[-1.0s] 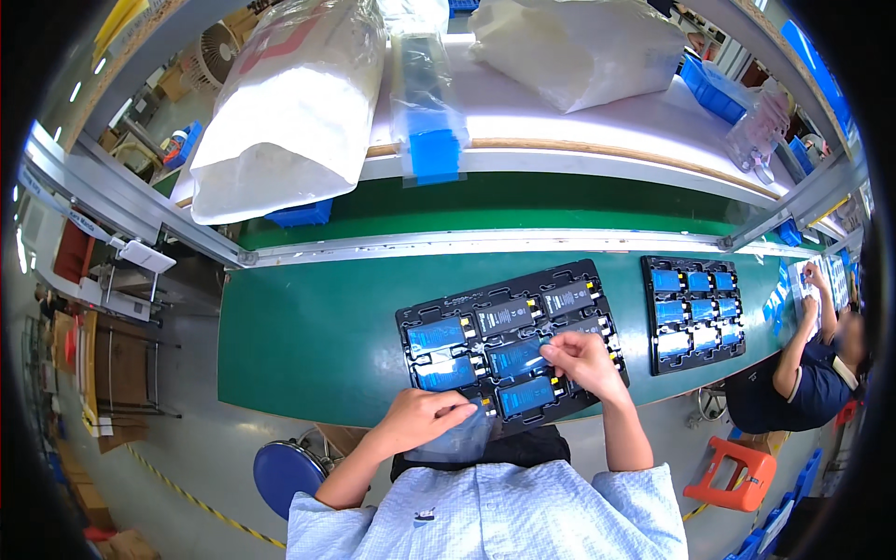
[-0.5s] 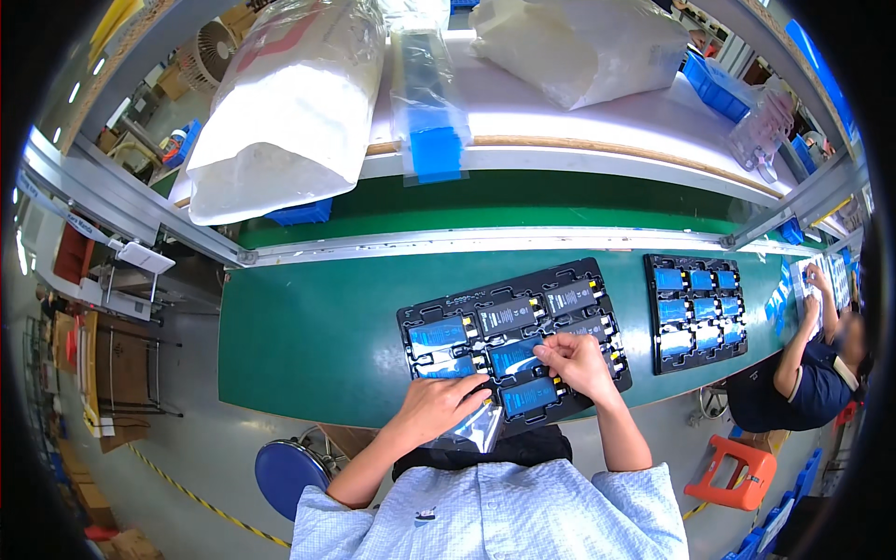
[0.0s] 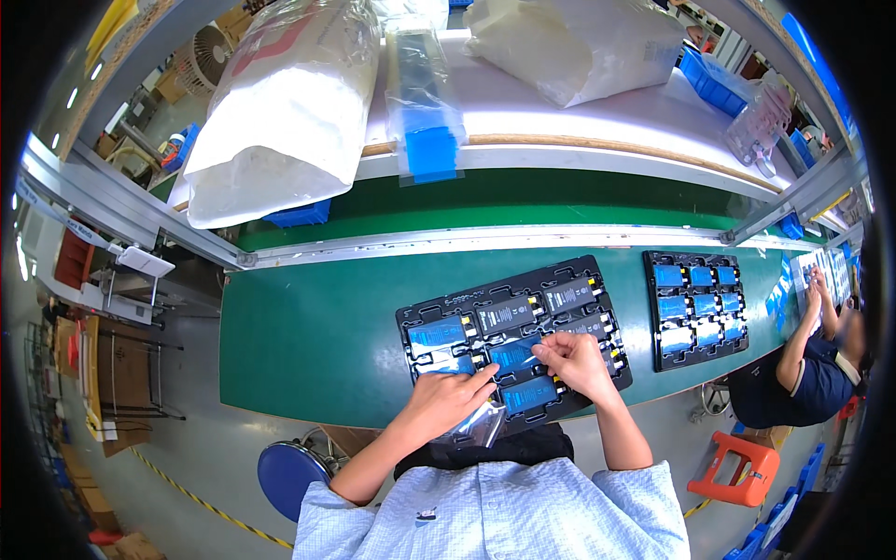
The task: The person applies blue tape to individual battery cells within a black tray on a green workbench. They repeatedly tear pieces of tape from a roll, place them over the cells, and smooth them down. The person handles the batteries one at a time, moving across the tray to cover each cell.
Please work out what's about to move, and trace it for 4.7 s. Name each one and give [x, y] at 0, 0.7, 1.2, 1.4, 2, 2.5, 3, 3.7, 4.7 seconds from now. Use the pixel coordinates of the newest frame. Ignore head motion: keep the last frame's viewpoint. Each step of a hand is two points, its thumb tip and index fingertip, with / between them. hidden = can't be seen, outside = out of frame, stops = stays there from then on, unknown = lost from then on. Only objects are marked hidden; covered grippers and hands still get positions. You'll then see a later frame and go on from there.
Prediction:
blue film piece: hidden hidden [501, 407] [499, 399] [517, 411] [507, 457] [551, 321] [502, 315] [503, 314]
clear backing sheet: [473, 424] [476, 433] [478, 440] [475, 419] [491, 423] [474, 449] [445, 399] [502, 420] [497, 423]
left hand: [492, 389]/[491, 371] [527, 464]/[503, 455] [491, 425]/[483, 420] [480, 404]/[490, 376] [503, 423]/[498, 416] [485, 427]/[506, 422] [394, 366]/[393, 364] [470, 356]/[475, 339] [472, 357]/[485, 332]
right hand: [535, 350]/[539, 353] [509, 403]/[503, 387] [519, 413]/[515, 416] [522, 403]/[520, 407] [520, 424]/[519, 409] [528, 438]/[524, 430] [578, 316]/[574, 319] [524, 307]/[526, 312] [525, 307]/[538, 292]

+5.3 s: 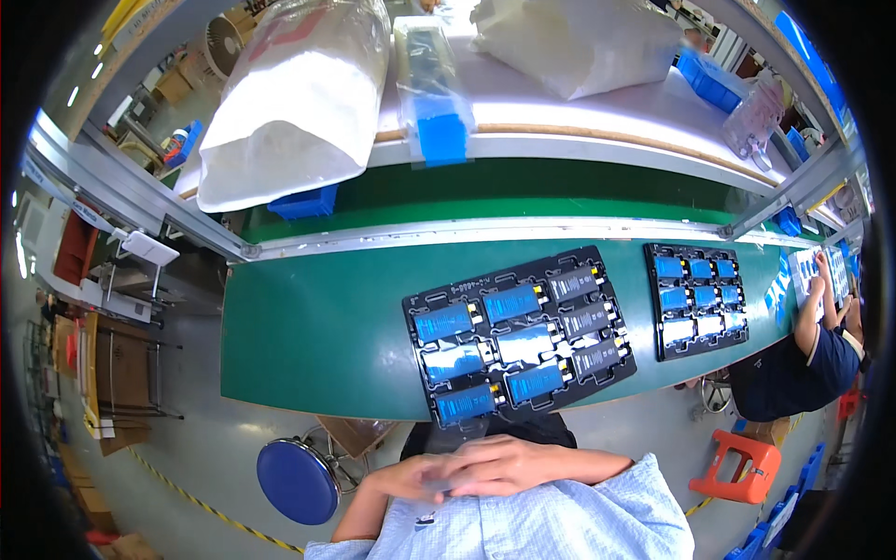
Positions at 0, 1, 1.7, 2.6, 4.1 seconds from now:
black battery tray: [518, 339] [539, 337] [508, 320] [515, 328] [515, 328]
clear bag of blue films: [434, 95] [434, 95] [434, 95] [449, 72] [450, 88]
left hand: [449, 505]/[467, 460] [339, 413]/[323, 418] [443, 348]/[403, 311] [449, 104]/[426, 91] [464, 165]/[451, 145]
right hand: [462, 493]/[453, 483] [643, 321]/[639, 338] [622, 310]/[618, 322] [476, 61]/[478, 61] [478, 147]/[479, 138]

